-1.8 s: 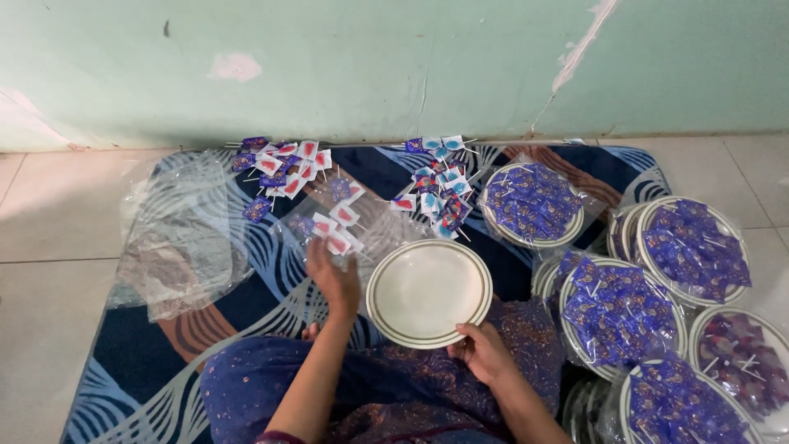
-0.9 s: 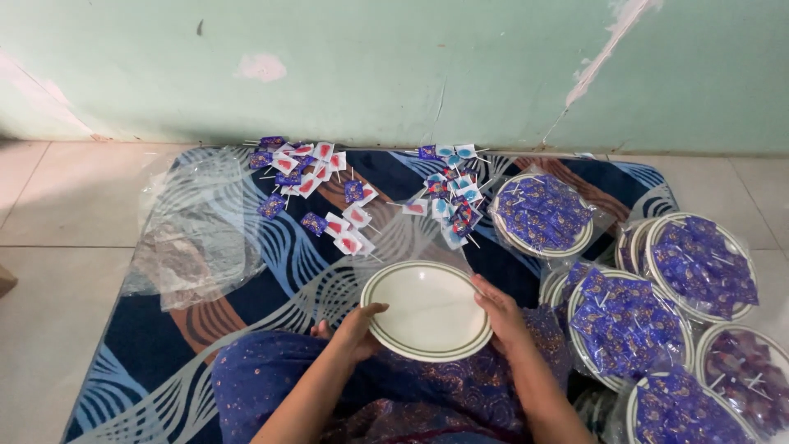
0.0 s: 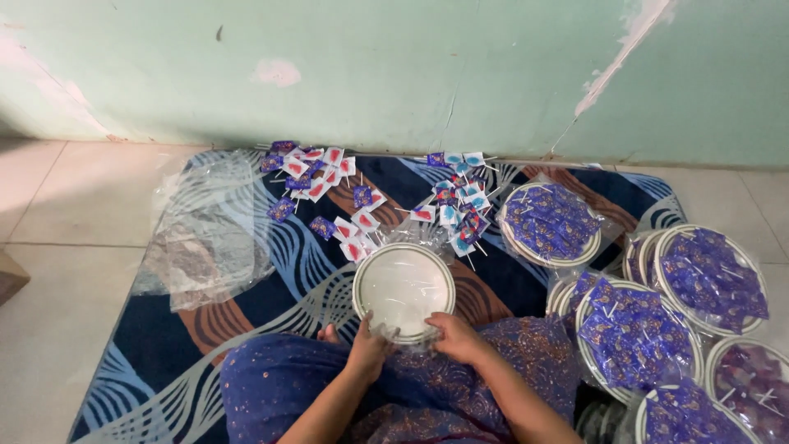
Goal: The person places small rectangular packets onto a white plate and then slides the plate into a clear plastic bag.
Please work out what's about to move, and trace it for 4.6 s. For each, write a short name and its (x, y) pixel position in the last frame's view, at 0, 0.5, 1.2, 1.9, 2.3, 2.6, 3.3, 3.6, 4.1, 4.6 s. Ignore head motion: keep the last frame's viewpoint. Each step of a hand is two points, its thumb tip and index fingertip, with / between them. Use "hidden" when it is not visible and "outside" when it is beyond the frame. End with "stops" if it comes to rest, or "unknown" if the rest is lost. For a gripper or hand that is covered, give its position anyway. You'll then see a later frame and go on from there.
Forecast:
white plate with striped rim: (403, 292) (389, 274) (389, 274) (389, 274) (389, 274) (387, 279) (389, 278) (391, 284) (399, 279) (397, 275)
clear plastic bag: (404, 286) (404, 291) (407, 303) (407, 293) (404, 293) (405, 293) (403, 291) (409, 292) (408, 286) (407, 282)
left hand: (388, 331)/(372, 311) (381, 341)/(357, 301) (350, 347)/(355, 344) (383, 345)/(383, 341) (350, 303)/(355, 306) (376, 315)/(378, 307) (357, 299)/(365, 296) (388, 328)/(386, 315) (363, 295)/(369, 296) (364, 298)/(362, 288)
right hand: (432, 346)/(424, 319) (472, 305)/(464, 299) (470, 350)/(470, 351) (475, 314)/(470, 307) (441, 340)/(450, 328) (471, 301)/(472, 304) (444, 321)/(452, 317) (475, 284)/(475, 284) (471, 290)/(468, 287) (456, 303)/(470, 278)

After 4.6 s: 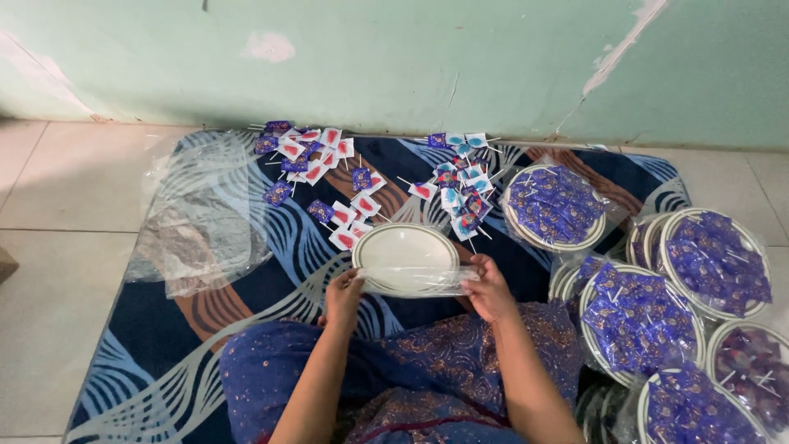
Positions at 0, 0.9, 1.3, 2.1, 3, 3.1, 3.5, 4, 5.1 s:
left hand: (364, 279)/(362, 270) (359, 270)/(368, 275) (369, 269)/(367, 270) (360, 274)/(363, 272) (362, 273)/(360, 273) (360, 271)/(353, 272) (356, 268)/(354, 268) (362, 267)/(355, 263) (388, 252)/(366, 241)
right hand: (459, 284)/(473, 259) (466, 259)/(463, 262) (459, 275)/(474, 261) (461, 272)/(461, 263) (454, 275)/(467, 267) (456, 275)/(465, 271) (453, 278)/(457, 266) (463, 276)/(462, 266) (441, 275)/(446, 263)

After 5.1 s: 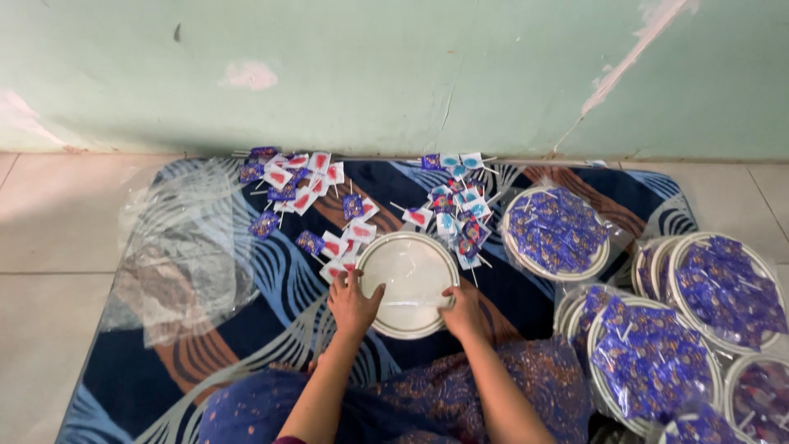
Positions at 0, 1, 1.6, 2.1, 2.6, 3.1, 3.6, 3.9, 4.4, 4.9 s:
white plate with striped rim: (407, 285) (406, 291) (419, 276) (421, 279) (420, 275) (421, 277) (422, 278) (420, 274) (419, 271) (421, 267)
clear plastic bag: (407, 284) (406, 289) (419, 273) (421, 275) (419, 271) (421, 274) (422, 275) (420, 271) stops
bunch of red lollipop packets: (297, 180) (297, 180) (297, 180) (294, 186) (322, 250) (319, 256) (319, 256) (322, 258) (325, 260) (311, 285)
left hand: (383, 289)/(360, 277) (362, 244)/(365, 234) (328, 208)/(308, 170) (326, 182)/(312, 163) (362, 266)/(351, 229) (278, 163)/(246, 146) (304, 193)/(282, 173) (345, 241)/(314, 222) (354, 225)/(356, 208) (336, 291)/(335, 265)
right hand: (440, 310)/(445, 296) (433, 303)/(436, 291) (436, 302)/(454, 276) (442, 307)/(450, 285) (437, 306)/(447, 279) (441, 309)/(450, 288) (442, 301)/(447, 286) (439, 298)/(443, 283) (437, 289)/(443, 276) (444, 285)/(464, 270)

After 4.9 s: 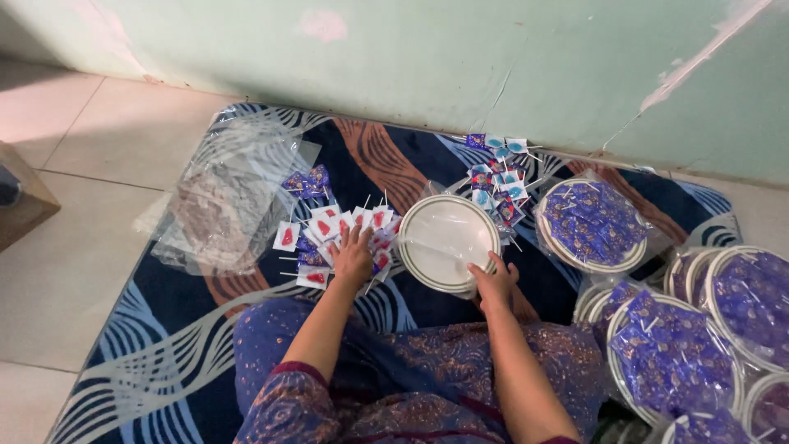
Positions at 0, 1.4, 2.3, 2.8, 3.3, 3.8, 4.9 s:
white plate with striped rim: (450, 243) (435, 206) stops
clear plastic bag: (450, 242) (435, 206) stops
bunch of red lollipop packets: (345, 244) (378, 271) (415, 276) (426, 274) (421, 279) stops
purple and white lollipop packet: hidden hidden hidden hidden hidden (450, 274) (433, 192)
left hand: (368, 251)/(370, 228) (453, 312)/(457, 268) (403, 301)/(398, 280) (419, 313)/(422, 281) (400, 288)/(421, 275) (388, 280)/(377, 258) (403, 268)/(419, 258)
right hand: (470, 264)/(491, 254) (479, 248)/(490, 239) (448, 290)/(455, 259) (467, 257)/(460, 234) (447, 280)/(446, 259) (451, 269)/(450, 265) (435, 271)/(433, 265)

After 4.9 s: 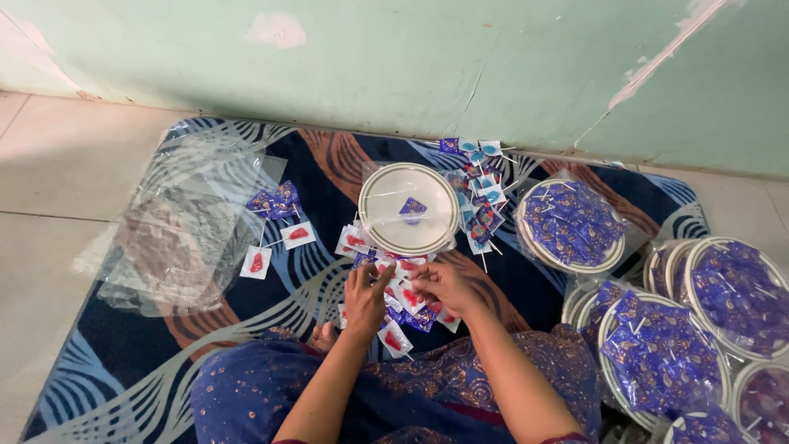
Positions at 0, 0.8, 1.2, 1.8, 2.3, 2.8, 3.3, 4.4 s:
purple and white lollipop packet: (404, 271) (399, 257) (421, 237) (400, 210) stops
purple and white lollipop packet: (449, 318) (449, 318) (449, 318) (449, 318) (457, 323) (446, 290) (398, 234) (384, 208)
left hand: (377, 282)/(394, 269) (378, 276)/(390, 259) (382, 259)/(382, 233) (371, 278)/(355, 252) (343, 311)/(346, 306) (362, 295)/(353, 283) (380, 290)/(368, 276) (354, 279)/(338, 262)
right hand: (412, 283)/(410, 276) (424, 286)/(423, 279) (429, 261)/(429, 259) (444, 247)/(440, 241) (438, 277)/(433, 271) (474, 295)/(478, 292) (418, 247)/(422, 246) (431, 252)/(434, 252)

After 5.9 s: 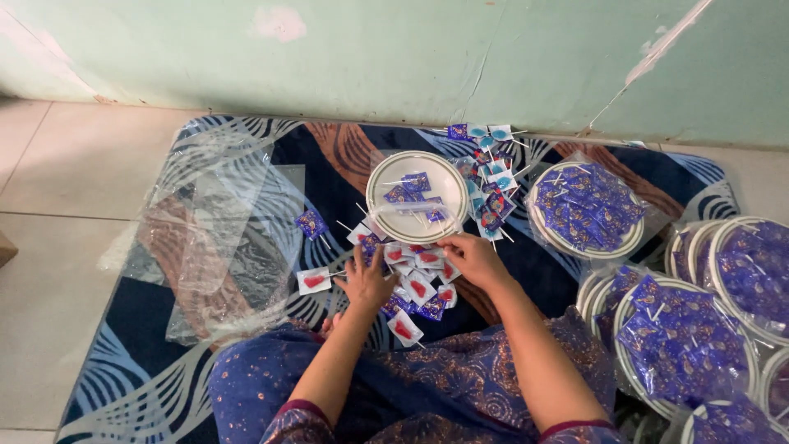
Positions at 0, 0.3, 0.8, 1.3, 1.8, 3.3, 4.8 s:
purple and white lollipop packet: (449, 270) (450, 270) (448, 271) (452, 246) (450, 233) (417, 197) (417, 197)
left hand: (400, 276)/(381, 246) (355, 249)/(325, 225) (405, 282)/(391, 257) (342, 286)/(337, 274) (369, 283)/(346, 257) (386, 255)/(373, 237) (400, 282)/(391, 250)
right hand: (446, 252)/(440, 245) (464, 281)/(459, 263) (460, 269)/(456, 257) (463, 276)/(463, 271) (451, 252)/(457, 250) (427, 233)/(422, 226) (410, 226)/(411, 224)

